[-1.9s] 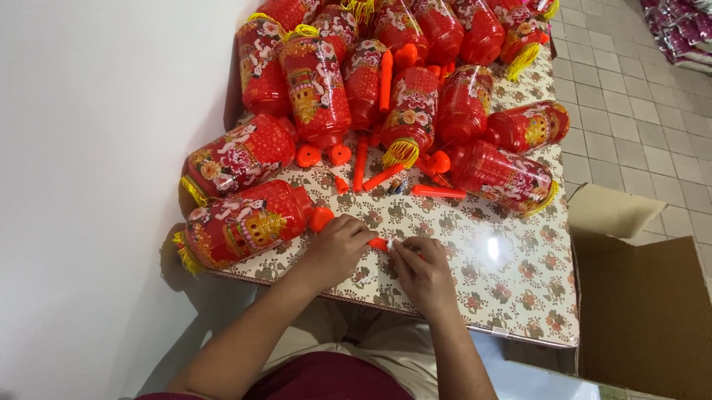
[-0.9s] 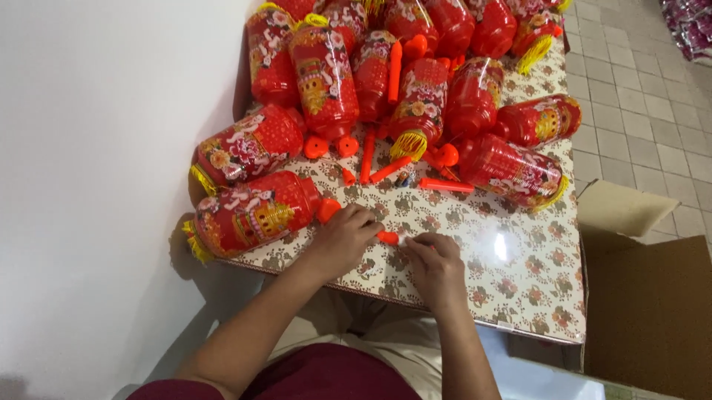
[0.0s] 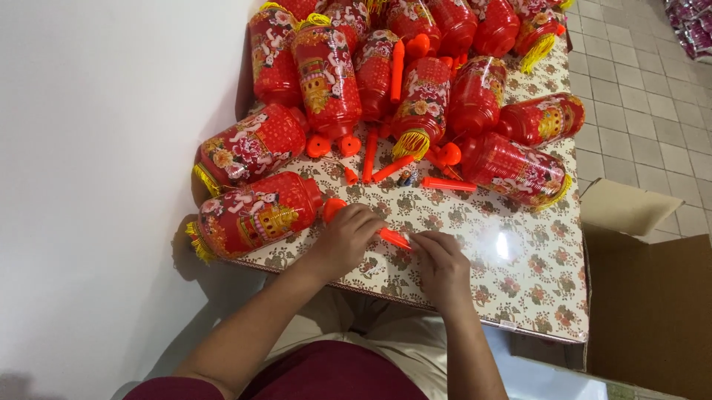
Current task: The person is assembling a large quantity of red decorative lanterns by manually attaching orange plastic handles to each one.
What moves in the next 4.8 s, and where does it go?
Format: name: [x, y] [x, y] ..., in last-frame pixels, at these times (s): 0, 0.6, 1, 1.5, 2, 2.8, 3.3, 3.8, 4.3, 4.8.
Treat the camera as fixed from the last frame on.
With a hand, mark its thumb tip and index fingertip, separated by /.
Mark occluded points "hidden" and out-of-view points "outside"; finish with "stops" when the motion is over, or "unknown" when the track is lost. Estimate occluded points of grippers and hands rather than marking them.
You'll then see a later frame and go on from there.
orange plastic lantern handle: [389, 236] [399, 228] [397, 217] [389, 235] [373, 236] [363, 236] [361, 240] stops
small white wipe: [407, 237] [414, 232] [419, 231] [404, 250] [375, 249] [364, 243] [363, 223] [366, 222] [366, 224] [362, 236]
round orange lantern cap: [334, 210] [340, 196] [346, 191] [343, 197] [346, 195] [343, 195] [347, 199] [346, 198] [347, 200] [349, 203]
left hand: [379, 234]/[384, 227] [379, 227]/[382, 212] [376, 211]/[382, 228] [375, 223]/[383, 203] [372, 220]/[377, 204] [364, 214]/[375, 201] [355, 214]/[370, 202] [355, 211]/[378, 203] stops
right hand: [415, 243]/[411, 235] [404, 248]/[415, 231] [403, 239]/[416, 226] [390, 258]/[404, 246] [378, 266]/[377, 250] [368, 249]/[364, 238] [368, 232]/[364, 225] [373, 230]/[370, 221] [377, 230]/[370, 223] [371, 241]/[361, 237]

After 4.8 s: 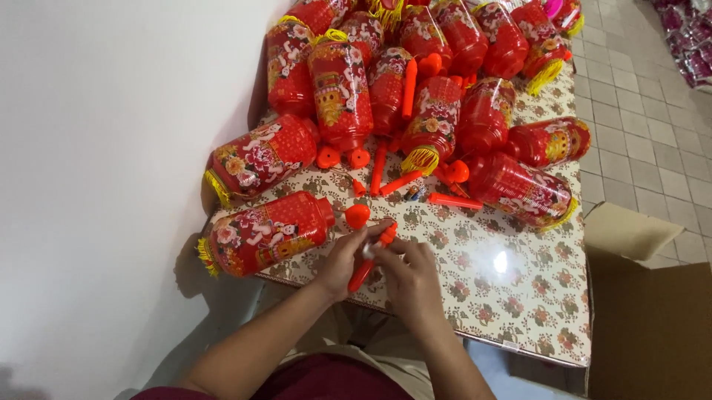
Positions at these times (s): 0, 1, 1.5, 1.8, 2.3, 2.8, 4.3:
orange plastic lantern handle: [370, 259] [374, 245] [378, 234] [395, 245] [411, 219] [408, 236] [411, 239]
small white wipe: [369, 251] [358, 273] [372, 273] [412, 277] [454, 240] [424, 238] [392, 242]
round orange lantern cap: [357, 217] [356, 212] [353, 205] [351, 210] [351, 203] [346, 207] [346, 220]
left hand: [365, 227]/[388, 223] [367, 224]/[389, 221] [373, 222]/[383, 211] [378, 234]/[387, 226] [390, 217]/[408, 203] [389, 240]/[394, 233] [387, 249]/[395, 236]
right hand: [378, 257]/[369, 252] [365, 282]/[355, 272] [367, 283]/[373, 267] [416, 282]/[410, 270] [455, 247]/[446, 231] [428, 241]/[430, 229] [395, 254]/[403, 233]

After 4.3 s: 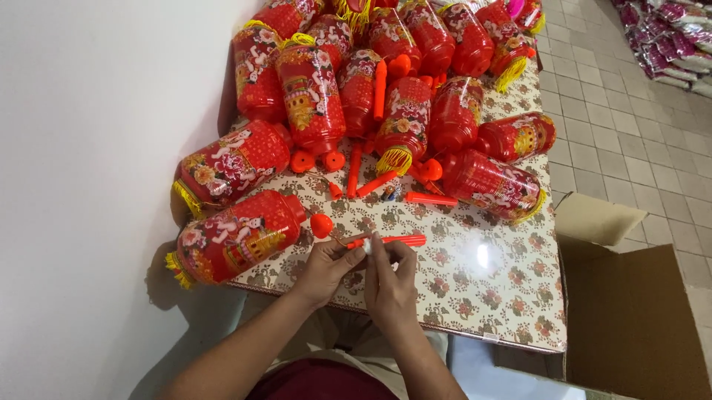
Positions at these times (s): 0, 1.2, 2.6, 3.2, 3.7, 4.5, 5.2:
orange plastic lantern handle: [387, 241] [387, 238] [379, 241] [379, 241] [378, 240] [372, 245] [365, 240]
small white wipe: [367, 246] [374, 237] [411, 239] [411, 238] [411, 239] [380, 245] [365, 243]
left hand: [363, 252]/[372, 239] [364, 247]/[370, 230] [357, 245]/[369, 232] [355, 244]/[367, 230] [353, 241]/[367, 231] [356, 240]/[362, 225] [348, 236]/[363, 228]
right hand: [371, 256]/[377, 235] [378, 243]/[379, 238] [414, 247]/[420, 238] [413, 249]/[421, 238] [412, 250]/[417, 238] [388, 246]/[389, 242] [372, 247]/[371, 237]

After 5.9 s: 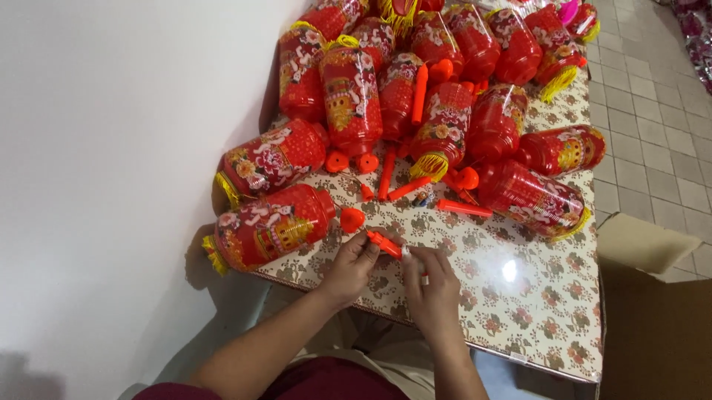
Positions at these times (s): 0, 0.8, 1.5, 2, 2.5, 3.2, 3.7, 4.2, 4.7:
small white wipe: [405, 252] [407, 250] [408, 246] [415, 246] [413, 242] [405, 244] [425, 255] [432, 259] [409, 252]
left hand: [380, 242]/[396, 242] [393, 247]/[397, 235] [390, 243]/[398, 233] [388, 244]/[396, 234] [391, 248]/[399, 236] [387, 244]/[396, 234] [381, 241]/[388, 232] stops
right hand: [408, 259]/[409, 251] [409, 263]/[412, 241] [414, 257]/[413, 240] [416, 254]/[421, 240] [415, 249]/[418, 239] [404, 259]/[409, 241] [423, 264]/[426, 250] [430, 267]/[435, 252] [406, 259]/[408, 243]

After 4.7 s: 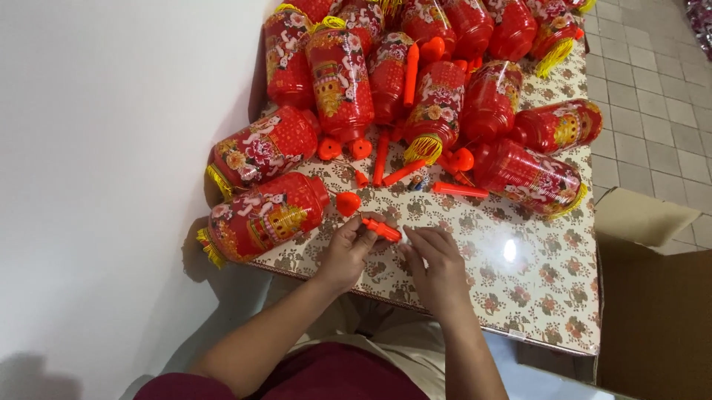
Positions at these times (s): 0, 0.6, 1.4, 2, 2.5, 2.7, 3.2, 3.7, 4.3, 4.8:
orange plastic lantern handle: [395, 236] [395, 234] [398, 238] [400, 220] [396, 195] [404, 192] [398, 201] stops
small white wipe: [404, 237] [426, 244] [409, 240] [408, 222] [421, 164] [427, 160] [417, 173] [427, 167] [412, 177] [406, 187]
round orange lantern cap: [347, 203] [346, 203] [349, 205] [354, 180] [374, 168] [381, 163] [400, 152] stops
red lantern with yellow tassel: [267, 217] [267, 217] [267, 217] [271, 217] [311, 192] [324, 184] [318, 185] stops
left hand: [376, 229]/[384, 217] [375, 228]/[383, 216] [379, 230]/[389, 219] [393, 200]/[402, 189] [407, 159]/[418, 156] [415, 155]/[426, 153] [405, 164]/[425, 159] [400, 168]/[421, 160] [407, 163]/[427, 162] [408, 163]/[426, 158]
right hand: [402, 244]/[403, 228] [425, 254]/[426, 239] [410, 248]/[411, 233] [407, 234]/[408, 217] [419, 174]/[425, 156] [424, 171]/[430, 153] [412, 187]/[422, 168] [425, 180]/[435, 162] [408, 195]/[411, 178] [407, 199]/[405, 190]

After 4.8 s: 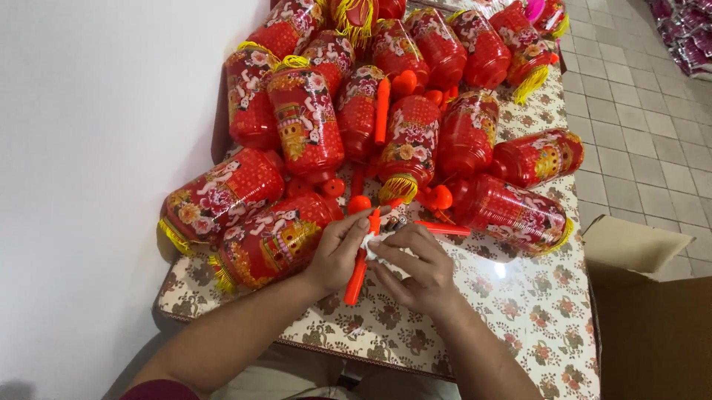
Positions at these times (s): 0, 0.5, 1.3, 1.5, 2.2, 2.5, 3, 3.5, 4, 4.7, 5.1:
left hand: [372, 217]/[393, 208] [365, 215]/[386, 206] [369, 215]/[390, 210] [370, 216]/[391, 211] [371, 218]/[392, 212] [378, 242]/[389, 219] [364, 240]/[382, 217] [371, 238]/[390, 215] [370, 237]/[395, 212] [366, 228]/[384, 204] [366, 231]/[385, 207]
right hand: [372, 257]/[369, 248] [378, 251]/[374, 244] [375, 252]/[372, 243] [374, 255]/[370, 247] [369, 268]/[365, 265] [376, 258]/[372, 252] [382, 249]/[379, 243] [374, 255]/[372, 250] [371, 264]/[368, 258] [373, 259]/[364, 246] [374, 252]/[368, 248]

